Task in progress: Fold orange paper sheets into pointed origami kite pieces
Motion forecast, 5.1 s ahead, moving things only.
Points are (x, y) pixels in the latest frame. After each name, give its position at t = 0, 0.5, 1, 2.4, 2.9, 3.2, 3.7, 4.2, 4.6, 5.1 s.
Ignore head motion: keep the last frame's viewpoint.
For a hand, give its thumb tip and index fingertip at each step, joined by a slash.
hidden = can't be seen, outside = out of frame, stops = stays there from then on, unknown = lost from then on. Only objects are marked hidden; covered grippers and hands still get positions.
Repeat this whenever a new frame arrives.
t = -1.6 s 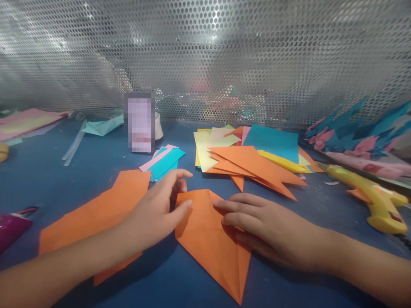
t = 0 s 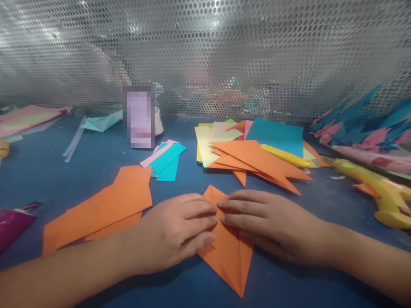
left hand: (213, 233)/(221, 227) (214, 233)/(225, 229) (212, 230)/(225, 228) (202, 213)/(215, 220) (200, 212)/(212, 197) (201, 212)/(214, 202) (199, 205)/(207, 207) (188, 220)/(191, 220) (180, 221)/(197, 217) (180, 223)/(196, 218)

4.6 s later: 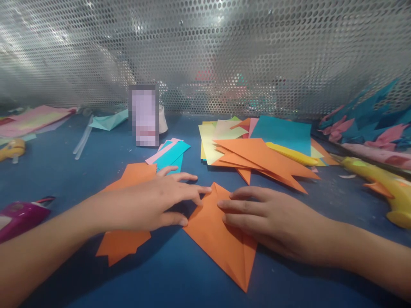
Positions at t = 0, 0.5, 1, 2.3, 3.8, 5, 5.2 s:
left hand: (185, 217)/(201, 213) (184, 218)/(200, 214) (202, 204)/(215, 198) (206, 201)/(223, 198) (203, 201)/(225, 192) stops
right hand: (244, 230)/(221, 225) (245, 230)/(223, 225) (246, 229)/(223, 224) (250, 187)/(241, 185) (258, 195)/(237, 198) (257, 199)/(240, 200) (256, 200)/(240, 202)

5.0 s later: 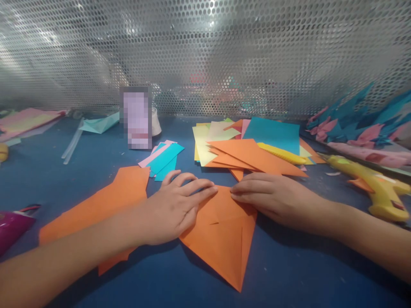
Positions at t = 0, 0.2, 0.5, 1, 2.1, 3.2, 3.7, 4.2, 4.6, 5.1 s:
left hand: (196, 202)/(220, 192) (196, 201)/(220, 192) (196, 203)/(220, 192) (194, 204)/(221, 192) (193, 203)/(219, 190) (194, 204)/(214, 189) (194, 204)/(213, 189) (193, 204)/(212, 183) (193, 203)/(213, 188) (194, 204)/(212, 189)
right hand: (248, 199)/(233, 201) (248, 200)/(233, 202) (247, 199)/(233, 203) (248, 196)/(233, 202) (243, 200)/(225, 201) (255, 196)/(254, 211) (235, 196)/(232, 192) (235, 196)/(238, 193) (233, 210)/(227, 200) (241, 204)/(229, 208)

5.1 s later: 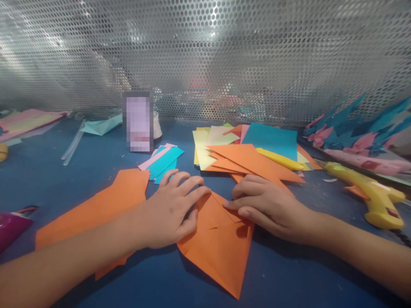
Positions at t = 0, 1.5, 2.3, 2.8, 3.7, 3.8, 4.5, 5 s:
left hand: (193, 208)/(211, 194) (189, 194)/(191, 185) (191, 197)/(196, 202) (191, 198)/(197, 201) (190, 199)/(189, 203) (189, 199)/(190, 205) (186, 199)/(190, 206) (183, 208)/(194, 212)
right hand: (239, 209)/(227, 213) (246, 232)/(228, 220) (225, 216)/(229, 218) (243, 205)/(231, 207) (227, 237)/(230, 228) (227, 237)/(230, 228) (227, 233)/(229, 228) (226, 233)/(226, 228)

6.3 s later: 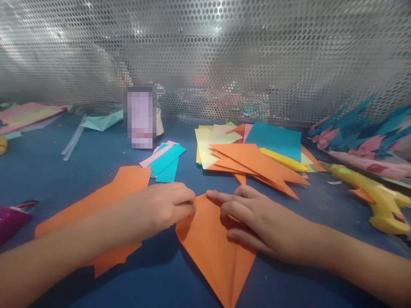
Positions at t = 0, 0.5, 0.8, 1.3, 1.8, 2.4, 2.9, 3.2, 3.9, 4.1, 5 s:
orange folded origami kite: (216, 242) (217, 244) (217, 244) (216, 244) (217, 244) (217, 243) (217, 242) (219, 243) (221, 242) (223, 241) (219, 206)
left hand: (186, 209)/(192, 217) (190, 207)/(196, 219) (194, 211)/(200, 217) (188, 206)/(185, 218) (186, 205)/(193, 213) (195, 213)/(182, 226) (191, 209)/(183, 206) (202, 221)/(200, 216) (204, 275)/(204, 226) (205, 267)/(204, 229) (204, 209)/(202, 195)
right hand: (227, 230)/(229, 228) (228, 232)/(227, 228) (228, 231)/(228, 228) (227, 231)/(216, 210) (227, 232)/(213, 206) (229, 231)/(217, 208) (229, 232)/(231, 223) (229, 232)/(226, 218) (232, 238)/(220, 190) (235, 239)/(225, 189) (245, 188)/(242, 181)

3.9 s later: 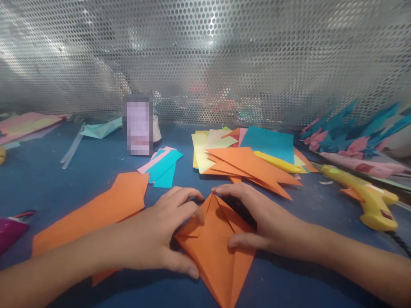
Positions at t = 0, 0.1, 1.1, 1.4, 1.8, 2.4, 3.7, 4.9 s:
orange folded origami kite: (216, 244) (218, 243) (214, 209) (209, 203) (215, 197) (214, 229) stops
left hand: (200, 277)/(201, 229) (201, 270)/(200, 232) (200, 212)/(198, 198) (194, 202)/(192, 196) (184, 199)/(200, 206) (179, 227)/(192, 241) (227, 302)/(200, 238) (218, 286)/(203, 237)
right hand: (228, 241)/(215, 193) (230, 241)/(219, 192) (237, 191)/(236, 184) (234, 196)/(223, 183) (244, 203)/(233, 195) (257, 233)/(230, 233) (223, 287)/(225, 229) (243, 256)/(225, 228)

